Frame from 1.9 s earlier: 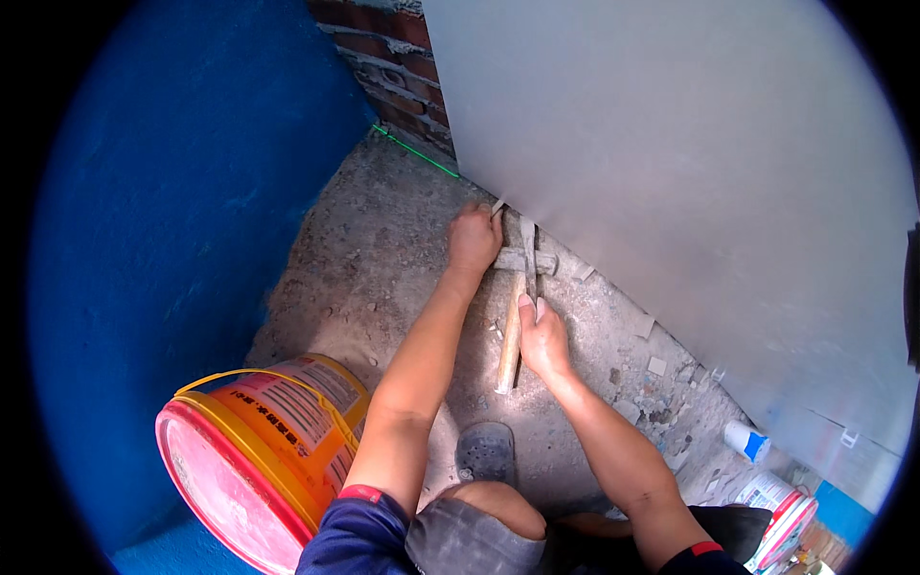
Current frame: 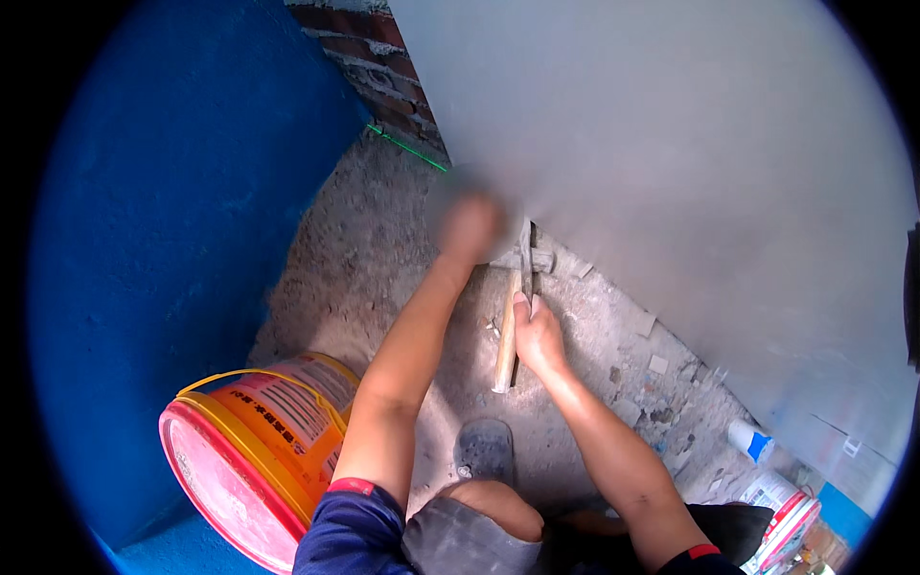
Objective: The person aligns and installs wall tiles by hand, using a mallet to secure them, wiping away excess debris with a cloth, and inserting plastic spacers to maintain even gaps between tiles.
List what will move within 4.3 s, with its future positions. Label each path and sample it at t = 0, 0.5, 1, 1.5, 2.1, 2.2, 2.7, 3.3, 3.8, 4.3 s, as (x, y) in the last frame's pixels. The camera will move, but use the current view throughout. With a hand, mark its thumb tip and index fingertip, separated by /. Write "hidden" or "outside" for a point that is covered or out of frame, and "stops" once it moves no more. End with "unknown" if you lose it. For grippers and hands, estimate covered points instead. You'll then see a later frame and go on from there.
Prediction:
flat metal chisel: (526, 267) (525, 266) (518, 273) hidden hidden hidden hidden (574, 423) stops
left hand: (503, 207)/(488, 209) (503, 204)/(491, 206) (493, 209)/(482, 205) (494, 249)/(483, 239) unknown
right hand: (520, 295)/(523, 306) (520, 295)/(521, 311) (512, 302)/(517, 319) (560, 393)/(556, 400) unknown

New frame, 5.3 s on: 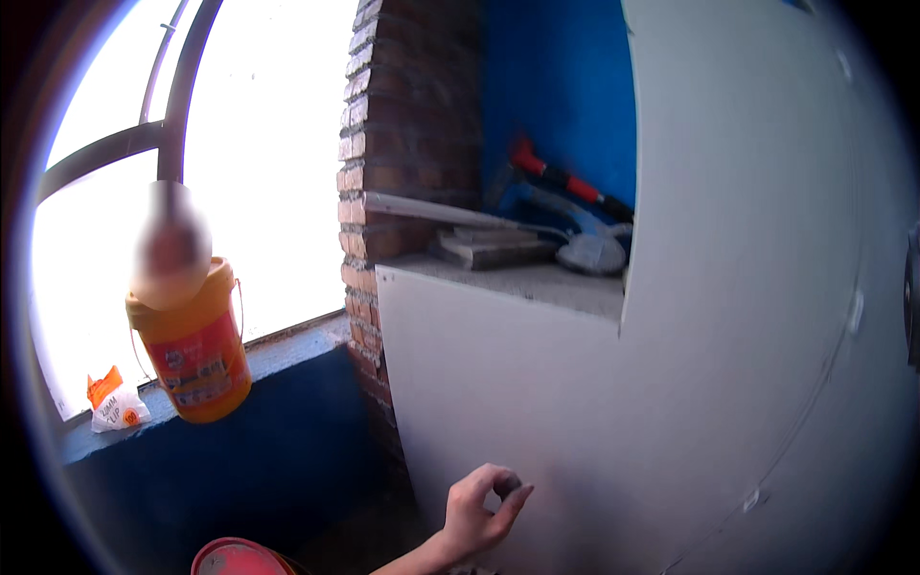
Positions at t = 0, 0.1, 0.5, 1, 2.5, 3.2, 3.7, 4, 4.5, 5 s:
left hand: (526, 488)/(514, 486) (519, 480)/(506, 479) (406, 542)/(406, 522) unknown

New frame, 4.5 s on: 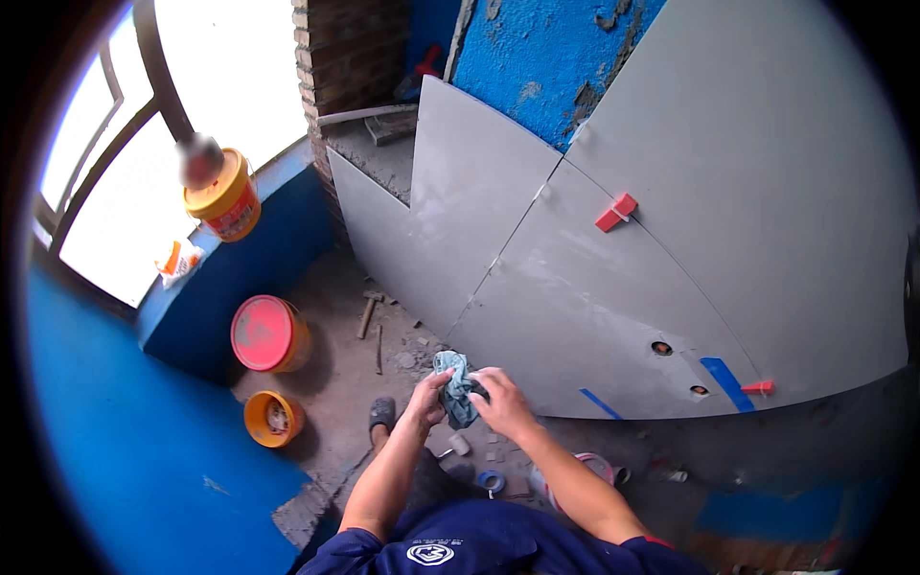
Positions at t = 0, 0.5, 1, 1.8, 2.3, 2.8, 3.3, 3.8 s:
light blue-green cloth: (456, 388) (464, 258) (478, 296) (456, 206) (484, 165) (584, 214) (486, 167) (441, 116)
left hand: (444, 363)/(456, 362) (474, 269)/(455, 255) (503, 301)/(491, 277) (472, 216)/(459, 198) (485, 183)/(474, 157) (574, 229)/(579, 200) (522, 170)/(537, 138) (451, 122)/(473, 97)
right hand: (481, 386)/(483, 369) (825, 301)/(844, 273) unknown

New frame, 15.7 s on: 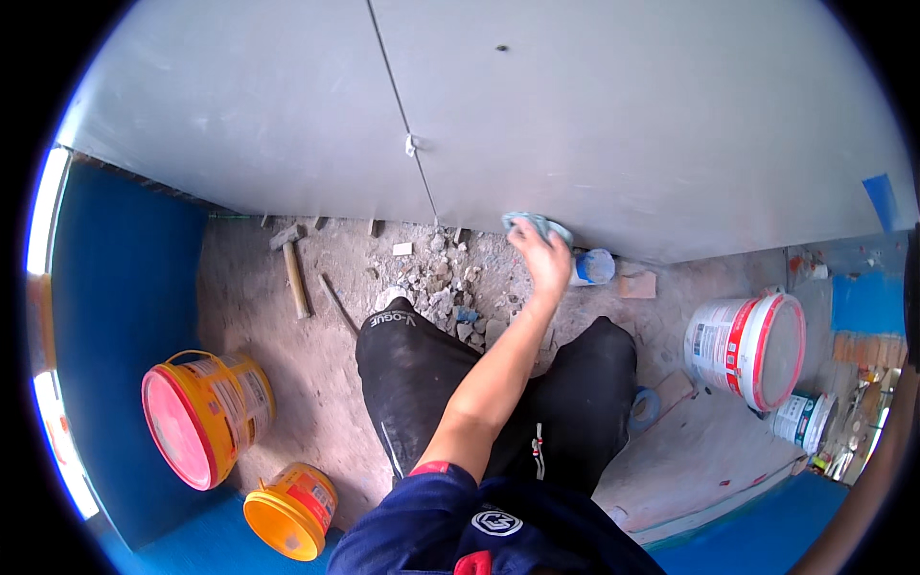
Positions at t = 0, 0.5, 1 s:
light blue-green cloth: (538, 226) (573, 245) (650, 284)
left hand: (555, 236)/(520, 215) (582, 267)/(599, 240) (623, 243)/(641, 216)

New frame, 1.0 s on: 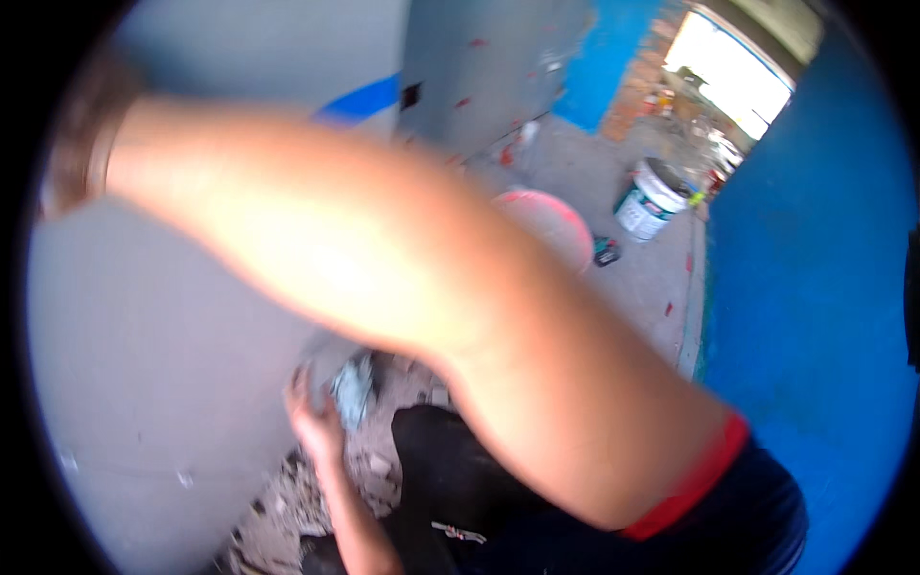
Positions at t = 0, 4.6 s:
light blue-green cloth: (354, 388) outside
left hand: (309, 394)/(295, 370) outside

